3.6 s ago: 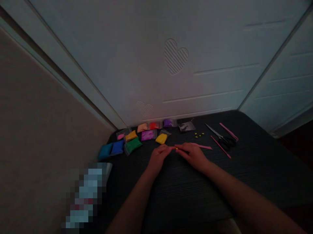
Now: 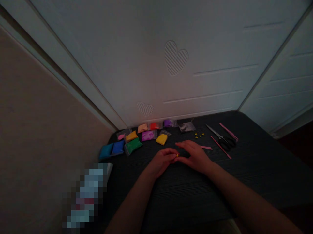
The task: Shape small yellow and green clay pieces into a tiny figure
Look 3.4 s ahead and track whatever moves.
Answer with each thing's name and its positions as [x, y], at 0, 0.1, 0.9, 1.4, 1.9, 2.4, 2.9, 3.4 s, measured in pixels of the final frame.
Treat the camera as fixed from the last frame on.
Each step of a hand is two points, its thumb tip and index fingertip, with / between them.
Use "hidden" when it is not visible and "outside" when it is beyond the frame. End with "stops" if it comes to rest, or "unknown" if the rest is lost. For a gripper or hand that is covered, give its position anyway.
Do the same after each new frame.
yellow clay piece: [177, 155] [176, 153] [159, 143] [160, 139] [161, 141] hidden hidden hidden
left hand: [176, 156]/[177, 154] [175, 154]/[176, 152] [157, 141]/[159, 142] [159, 142]/[159, 139] [160, 142]/[161, 141] [179, 157]/[180, 155] [178, 156]/[180, 156] [181, 149]/[179, 147]
right hand: [177, 161]/[175, 145] [177, 161]/[176, 145] [177, 160]/[176, 143] [176, 160]/[175, 143] [177, 159]/[175, 143] [186, 144]/[182, 137] [188, 141]/[183, 137] [190, 140]/[185, 136]

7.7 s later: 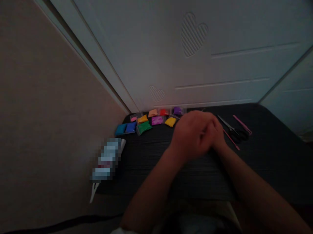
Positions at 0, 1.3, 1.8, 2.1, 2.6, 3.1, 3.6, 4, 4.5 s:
yellow clay piece: hidden hidden hidden hidden hidden [183, 141] [183, 141] [182, 141] [182, 132]
pink plastic sculpting knife: hidden [201, 132] [201, 132] [201, 132] [201, 132] [201, 132] [201, 132] [197, 132] [191, 128]
left hand: [209, 128]/[213, 125] [195, 127]/[196, 123] [194, 127]/[195, 123] [194, 126]/[195, 123] [193, 128]/[194, 123] [190, 119]/[192, 116] [179, 143]/[181, 139] [181, 140]/[182, 141] [181, 133]/[181, 133]

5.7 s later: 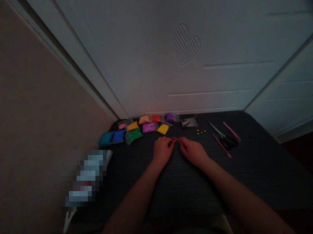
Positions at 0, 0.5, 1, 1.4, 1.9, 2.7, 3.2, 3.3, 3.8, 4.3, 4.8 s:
pink plastic sculpting knife: [178, 141] [178, 141] [178, 142] [177, 142] [178, 142] [185, 135] stops
right hand: [181, 145]/[178, 141] [181, 146]/[178, 142] [181, 146]/[178, 143] [179, 146]/[178, 143] [180, 146]/[179, 144] [189, 140]/[185, 136] [182, 141]/[180, 138] [180, 141]/[178, 138] [178, 141]/[177, 140] [180, 141]/[178, 140] [181, 138]/[178, 136]

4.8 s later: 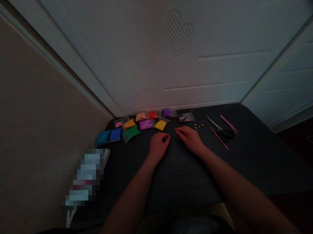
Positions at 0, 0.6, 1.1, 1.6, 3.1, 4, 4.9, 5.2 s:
tiny yellow clay bit: [176, 130] [176, 132] [174, 134] [175, 133] [173, 137] [173, 137] [177, 135] [177, 133]
left hand: [169, 138]/[170, 138] [168, 135]/[169, 133] [170, 136]/[171, 136] [169, 135]/[169, 132] [171, 138]/[172, 135] [172, 139]/[171, 136] [166, 134]/[166, 132] [165, 133]/[166, 132]
right hand: [178, 133]/[175, 131] [177, 133]/[177, 133] [177, 137]/[173, 133] [179, 134]/[175, 131] [176, 139]/[174, 138] [175, 141]/[172, 140] [179, 134]/[178, 133] [179, 133]/[179, 132]

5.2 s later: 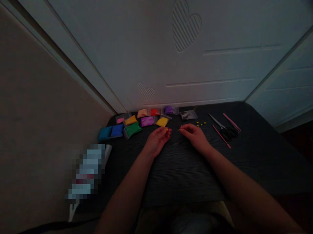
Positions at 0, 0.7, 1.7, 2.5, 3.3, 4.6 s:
left hand: [167, 130]/[167, 129] [173, 134]/[172, 132] [171, 133]/[172, 130] [165, 129]/[166, 131] stops
right hand: [181, 131]/[181, 129] [177, 135]/[175, 134] [184, 128]/[182, 127] [180, 131]/[180, 130] stops

